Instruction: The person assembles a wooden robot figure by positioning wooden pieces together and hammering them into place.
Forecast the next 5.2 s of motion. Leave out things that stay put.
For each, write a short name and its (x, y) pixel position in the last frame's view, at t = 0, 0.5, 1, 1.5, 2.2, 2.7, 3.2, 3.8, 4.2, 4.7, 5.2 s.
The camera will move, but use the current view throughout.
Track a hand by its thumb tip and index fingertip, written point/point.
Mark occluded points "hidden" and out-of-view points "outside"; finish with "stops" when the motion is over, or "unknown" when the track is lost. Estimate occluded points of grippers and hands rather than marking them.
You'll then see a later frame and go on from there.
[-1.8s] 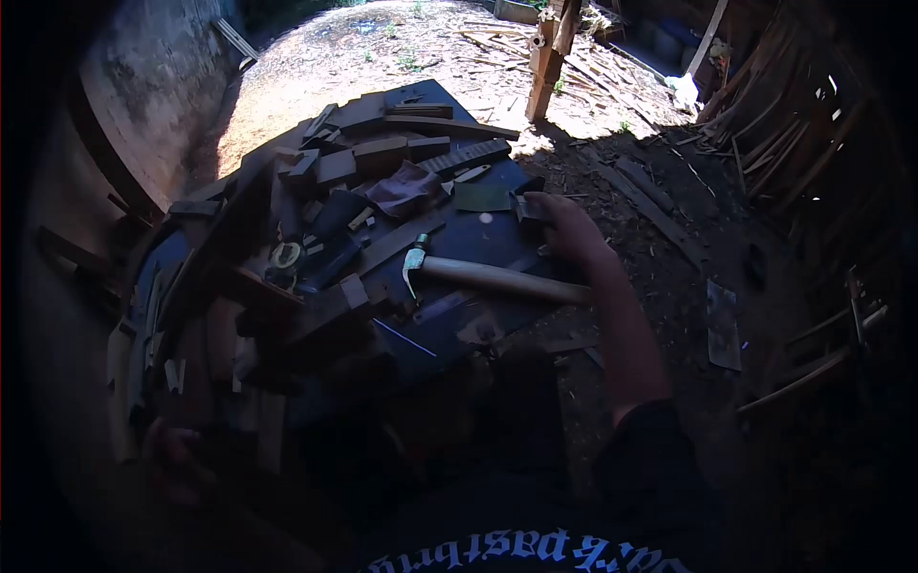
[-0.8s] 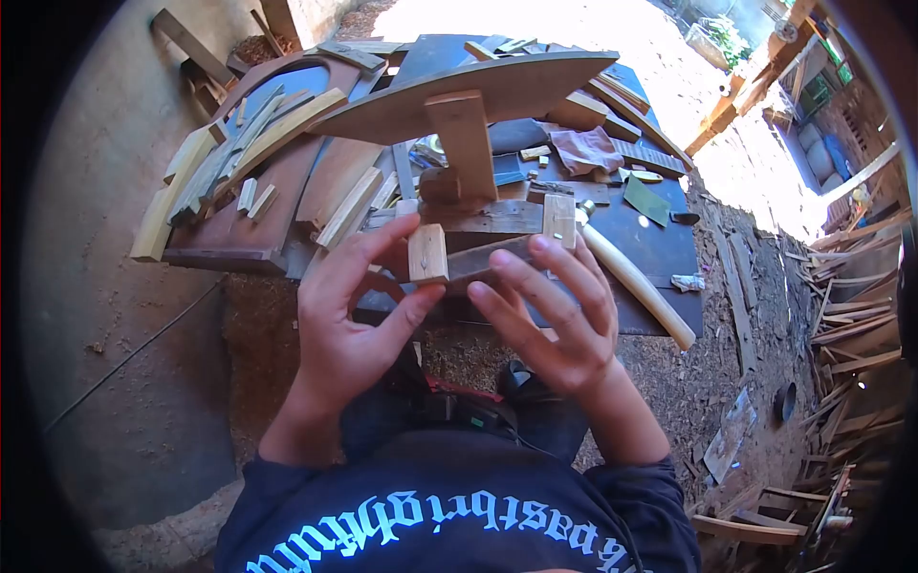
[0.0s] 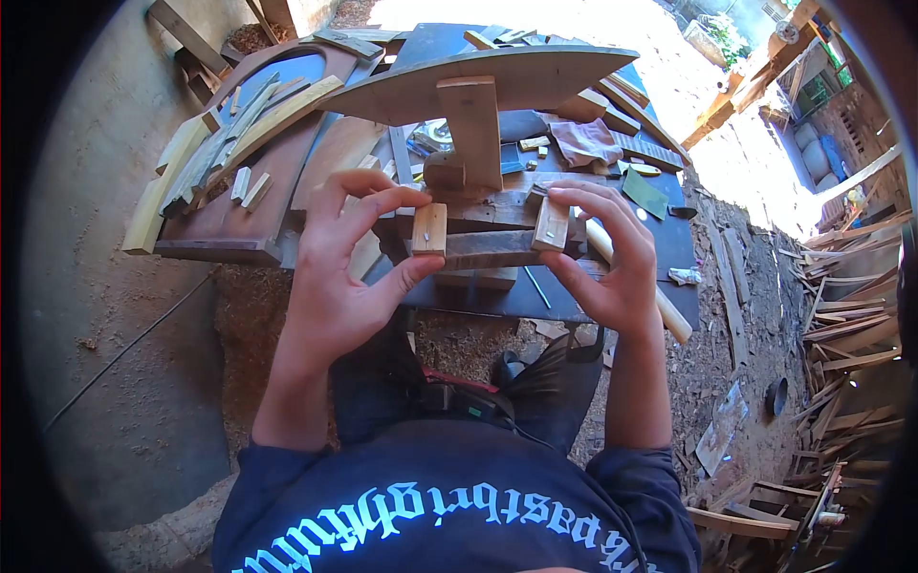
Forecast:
wooden bar with two end blocks: (489, 241) (484, 240) (485, 239) (484, 238) (484, 239) (476, 236) (476, 241) (491, 233) (478, 233) (511, 232) (533, 240)
wooden robot figure with wide flat top: (475, 155) (476, 158) (476, 157) (474, 156) (472, 159) (451, 163) (446, 165) (469, 158) (491, 161) (503, 187) (525, 191)
left hand: (432, 256)/(418, 194) (438, 247)/(418, 191) (433, 250)/(417, 190) (436, 253)/(390, 165) (428, 250)/(399, 165) (432, 250)/(397, 155) (435, 265)/(399, 171) (440, 249)/(411, 174) (432, 258)/(398, 185) (316, 244)/(306, 222) (289, 234)/(288, 227)
right hand: (545, 255)/(559, 194) (543, 258)/(547, 195) (542, 256)/(550, 193) (541, 253)/(550, 187) (540, 258)/(552, 184) (584, 255)/(580, 237) (578, 273)/(574, 253) (572, 276)/(590, 245) (504, 262)/(532, 206) (514, 261)/(554, 200) (521, 271)/(578, 188)

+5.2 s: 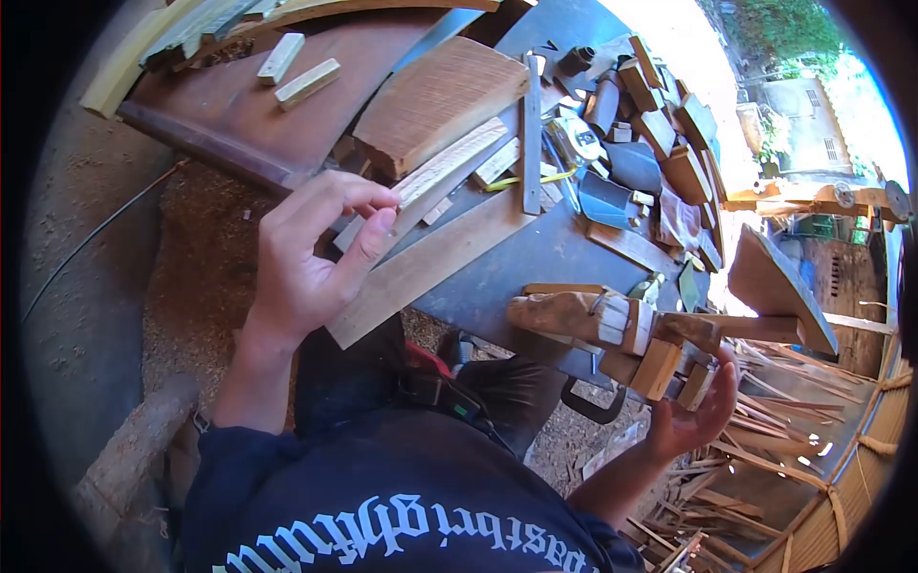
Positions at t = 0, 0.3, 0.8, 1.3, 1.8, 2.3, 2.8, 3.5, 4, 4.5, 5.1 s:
wooden bar with two end blocks: (674, 377) (669, 383) (670, 385) (667, 376) (667, 376) (680, 386) (696, 391) (671, 375) (666, 372) (669, 373) (673, 376)
wooden robot figure with wide flat top: (688, 327) (681, 332) (683, 333) (686, 322) (684, 323) (709, 324) (735, 340) (708, 315) (706, 311) (709, 312) (714, 318)
small wooden block piece with nail: hidden hidden hidden hidden hidden hidden hidden hidden (557, 200) (680, 401) (693, 457)
left hand: (384, 213)/(386, 200) (441, 241)/(445, 215) (508, 250)/(532, 230) (505, 266)/(546, 252) (504, 251)/(534, 238) (619, 158)/(646, 147) (634, 136)/(645, 130) (610, 119)/(624, 105) (557, 228)/(565, 129) (649, 425)/(718, 361) (662, 485)/(710, 446)
right hand: (654, 400)/(731, 365) (649, 397)/(732, 357) (650, 399)/(728, 353) (645, 395)/(723, 347) (644, 396)/(715, 348) (662, 404)/(733, 357) (663, 411)/(738, 359) (653, 395)/(728, 346) stops

